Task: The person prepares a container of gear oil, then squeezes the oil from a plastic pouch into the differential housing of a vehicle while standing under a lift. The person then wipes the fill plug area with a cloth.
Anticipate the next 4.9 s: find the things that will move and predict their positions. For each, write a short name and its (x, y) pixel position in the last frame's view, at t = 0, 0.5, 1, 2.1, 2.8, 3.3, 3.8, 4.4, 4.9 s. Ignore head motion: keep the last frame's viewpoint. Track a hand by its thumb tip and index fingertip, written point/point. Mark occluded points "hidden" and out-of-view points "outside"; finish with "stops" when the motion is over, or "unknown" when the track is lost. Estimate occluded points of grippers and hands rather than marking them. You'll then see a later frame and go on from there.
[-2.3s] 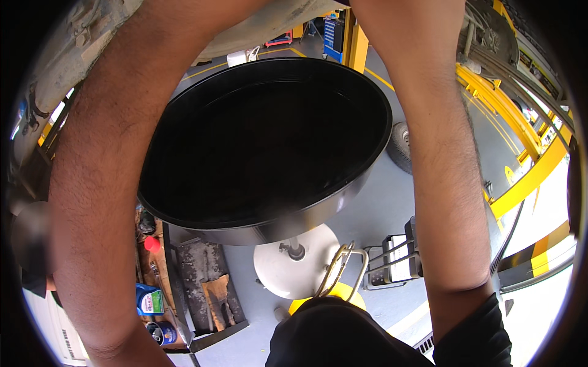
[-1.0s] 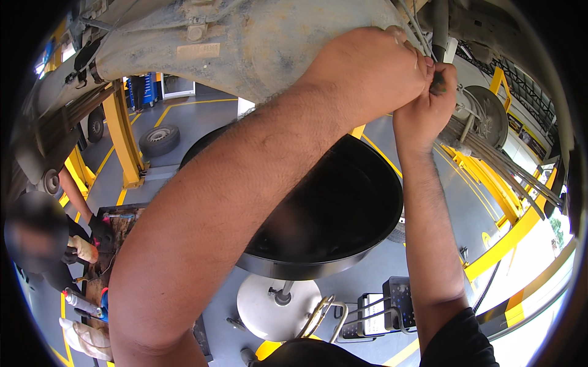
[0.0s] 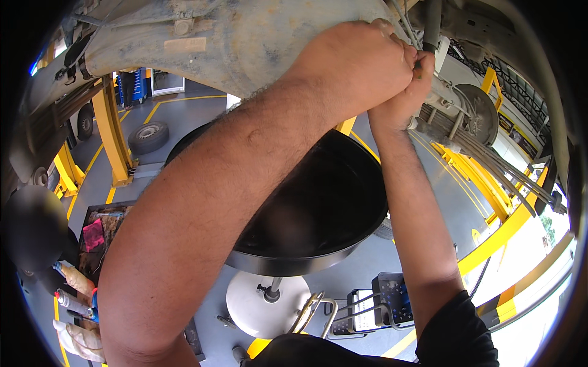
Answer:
clear plastic oil pouch: (417, 64) (410, 58) (409, 51) (383, 104) (372, 71) hidden hidden hidden hidden
left hand: (372, 71)/(379, 59) (370, 67)/(376, 55) (365, 73)/(374, 55) (358, 74)/(355, 62) (366, 68)/(390, 36) (390, 63)/(388, 43) (391, 55)/(381, 37) (382, 50)/(374, 35) (380, 48)/(368, 38)
right hand: (376, 53)/(391, 52) (389, 44)/(392, 51) (374, 48)/(387, 41) (362, 138)/(369, 140) (352, 42)/(337, 47) (395, 74)/(385, 85) (407, 81)/(411, 90) (440, 102)/(439, 107) (455, 102)/(471, 124)

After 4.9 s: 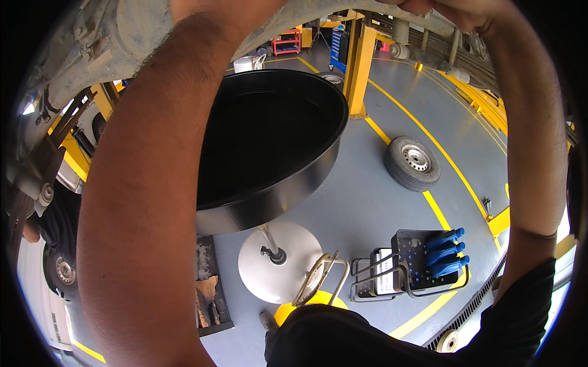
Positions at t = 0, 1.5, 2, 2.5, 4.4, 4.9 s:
right hand: outside outside outside outside (327, 46)/(342, 45) (329, 51)/(343, 50)

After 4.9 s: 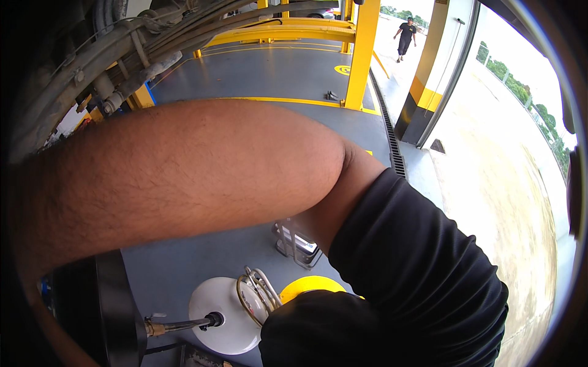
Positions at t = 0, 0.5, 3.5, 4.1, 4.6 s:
right hand: (46, 218)/(49, 204) (32, 217)/(33, 200) unknown

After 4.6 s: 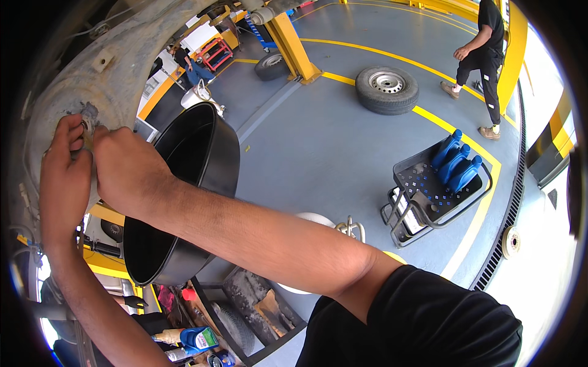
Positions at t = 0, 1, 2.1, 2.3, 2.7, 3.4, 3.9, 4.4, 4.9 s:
clear plastic oil pouch: (89, 138) hidden (346, 83) (427, 127) (433, 162) (360, 226) (332, 271) (311, 301) (295, 320)
left hand: (77, 152)/(75, 118) (79, 134)/(78, 116) (116, 146)/(94, 143) (129, 145)/(100, 142) (118, 170)/(94, 157) (349, 229)/(343, 221) (330, 304)/(325, 303) (292, 330)/(290, 328) (286, 320)/(285, 320)
right hand: (110, 173)/(108, 148) (101, 167)/(104, 155) (350, 109)/(337, 120) (432, 146)/(422, 152) (438, 172)/(432, 180) (370, 236)/(366, 228) (332, 304)/(332, 299) (297, 332)/(297, 327) (305, 321)/(304, 316)

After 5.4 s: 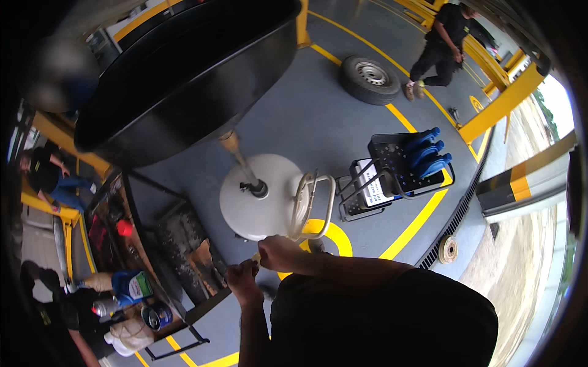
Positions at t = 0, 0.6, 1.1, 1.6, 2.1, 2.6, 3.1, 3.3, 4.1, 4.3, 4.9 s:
clear plastic oil pouch: (255, 261) (238, 269) (218, 268) (190, 276) (172, 319) (153, 323) (147, 311) (152, 308) (140, 306) (139, 305) (133, 301)
blue gear oil bottle: (132, 287) (132, 287) (132, 287) (132, 287) (132, 287) (133, 281) (134, 287) (133, 286) (110, 290) stops
left hand: (248, 262)/(246, 266) (228, 272)/(225, 276) (214, 274)/(210, 267) (184, 275)/(180, 274) (165, 321)/(159, 318) (146, 325)/(144, 327) (141, 312)/(140, 312) (145, 308)/(148, 315) (135, 304)/(130, 306) (133, 301)/(125, 302) (127, 296)/(117, 291)
right hand: (262, 259)/(266, 255) (242, 264)/(238, 258) (213, 256)/(213, 252) (180, 242)/(184, 236) (142, 275)/(133, 269) (143, 275)/(127, 268) (145, 284)/(128, 272) (141, 285)/(128, 268) (127, 276)/(102, 264) (130, 275)/(104, 266) (133, 269)/(108, 269)

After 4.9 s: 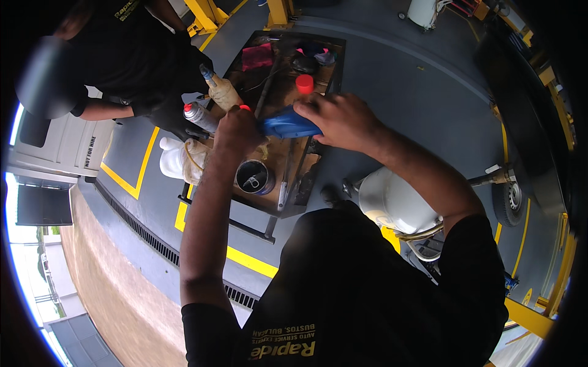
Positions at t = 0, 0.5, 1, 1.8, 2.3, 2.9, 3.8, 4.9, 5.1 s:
clear plastic oil pouch: (262, 150) (275, 134) (274, 127) (273, 124) (272, 129) (270, 133) stops
blue gear oil bottle: (292, 123) (281, 108) (265, 97) (257, 88) (254, 93) (255, 96) (255, 95) (256, 94) (266, 89)
left hand: (262, 140)/(253, 124) (271, 128)/(264, 109) (275, 118)/(266, 93) (270, 107)/(265, 89) (274, 112)/(260, 88) (272, 114)/(258, 93) (272, 113)/(255, 90) (274, 110)/(259, 101) (278, 110)/(262, 100)
right hand: (320, 135)/(299, 105) (298, 91)/(276, 85) (257, 83)/(246, 85) (244, 76)/(230, 85) (244, 79)/(231, 87) (246, 79)/(233, 85) (242, 82)/(236, 82) (258, 74)/(245, 74) (273, 69)/(256, 69)

